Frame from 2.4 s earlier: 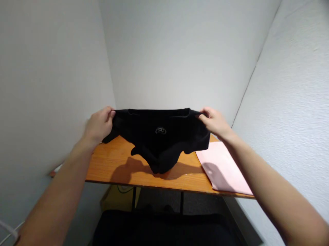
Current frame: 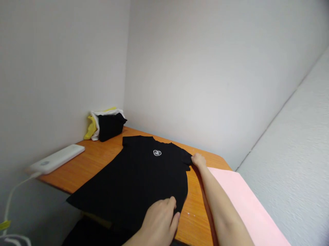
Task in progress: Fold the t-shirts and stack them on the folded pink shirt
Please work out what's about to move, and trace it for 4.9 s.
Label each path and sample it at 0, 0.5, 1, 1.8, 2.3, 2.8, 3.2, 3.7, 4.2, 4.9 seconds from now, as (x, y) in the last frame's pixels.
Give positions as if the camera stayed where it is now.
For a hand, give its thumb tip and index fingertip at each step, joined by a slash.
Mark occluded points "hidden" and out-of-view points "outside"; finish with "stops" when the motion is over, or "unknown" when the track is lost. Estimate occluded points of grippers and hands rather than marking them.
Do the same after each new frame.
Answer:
black t-shirt with round white logo: (144, 179) (139, 192) (130, 186) (139, 188) (133, 185) (133, 178) (134, 180) (135, 178) (135, 178) (130, 189)
left hand: (177, 214)/(177, 214) (176, 218)/(172, 222) (93, 203)/(92, 211) unknown

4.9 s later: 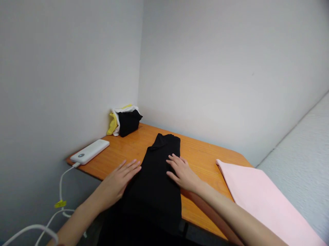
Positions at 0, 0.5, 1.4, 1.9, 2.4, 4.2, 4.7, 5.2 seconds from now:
black t-shirt with round white logo: (157, 181) (163, 206) (172, 190) (291, 225) outside outside stops
black t-shirt with WE11DONE heart print: (129, 122) (129, 122) (129, 122) (129, 122) (129, 122) (161, 153) (176, 179) (171, 179)
left hand: (125, 180)/(142, 169) (120, 203)/(138, 200) (154, 168)/(147, 172) (202, 170)/(188, 155) (277, 226)/(267, 202) (166, 164)/(165, 169) (174, 182)/(175, 177) (151, 151)/(150, 149)
right hand: (168, 175)/(166, 163) (186, 218)/(173, 208) (179, 180)/(187, 183) (228, 181)/(231, 171) (314, 233)/(304, 216) unknown

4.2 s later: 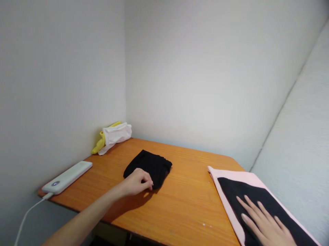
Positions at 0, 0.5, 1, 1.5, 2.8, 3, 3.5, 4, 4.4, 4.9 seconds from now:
black t-shirt with WE11DONE heart print: (149, 167) (167, 195) (160, 197) (159, 201) (189, 232) outside outside outside (164, 192) (163, 192)
left hand: (151, 180)/(151, 186) (160, 201)/(162, 194) (137, 167)/(137, 165) (140, 153)/(136, 150) (130, 175)/(139, 165) (121, 187)/(128, 171) outside (126, 163)/(123, 147) (150, 174)/(148, 167) (176, 208)/(174, 189)

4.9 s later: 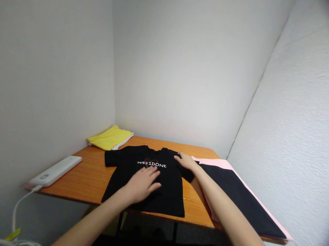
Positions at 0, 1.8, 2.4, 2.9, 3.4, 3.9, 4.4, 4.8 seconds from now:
black t-shirt with WE11DONE heart print: (152, 179) (147, 188) (150, 189) (148, 188) (146, 187) (146, 187) (148, 190) (149, 190)
left hand: (161, 186)/(160, 172) (124, 213)/(123, 228) (112, 178)/(111, 185) (126, 156)/(121, 157) unknown

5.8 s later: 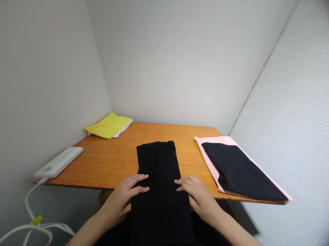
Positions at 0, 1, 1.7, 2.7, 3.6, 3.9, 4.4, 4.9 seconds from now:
black t-shirt with WE11DONE heart print: (160, 188) (156, 168) (238, 166) (243, 171) stops
yellow t-shirt: (108, 126) (108, 126) (108, 126) (110, 125) (159, 149) (163, 156) (161, 160) (162, 176)
left hand: (140, 195)/(150, 187) (144, 156)/(136, 166) unknown
right hand: (187, 190)/(176, 188) (172, 168)/(178, 170) (268, 163)/(270, 161) unknown

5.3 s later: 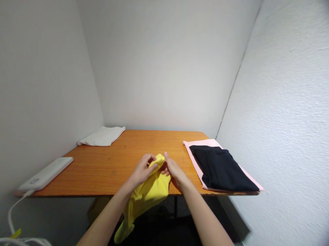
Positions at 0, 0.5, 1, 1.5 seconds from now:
yellow t-shirt: (150, 188) (146, 200) hidden (133, 198)
left hand: (159, 163)/(156, 163) (149, 175)/(147, 177) (81, 182)/(87, 172) (84, 118)/(83, 109)
right hand: (163, 154)/(159, 167) (153, 185)/(155, 178) (231, 176)/(227, 168) (210, 125)/(211, 119)

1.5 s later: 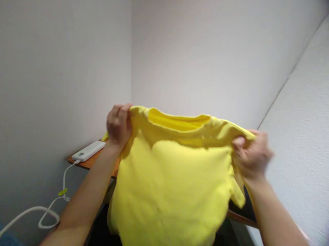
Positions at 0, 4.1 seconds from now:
yellow t-shirt: (172, 181) (161, 178)
right hand: (242, 139)/(243, 133) (160, 147)/(163, 143)

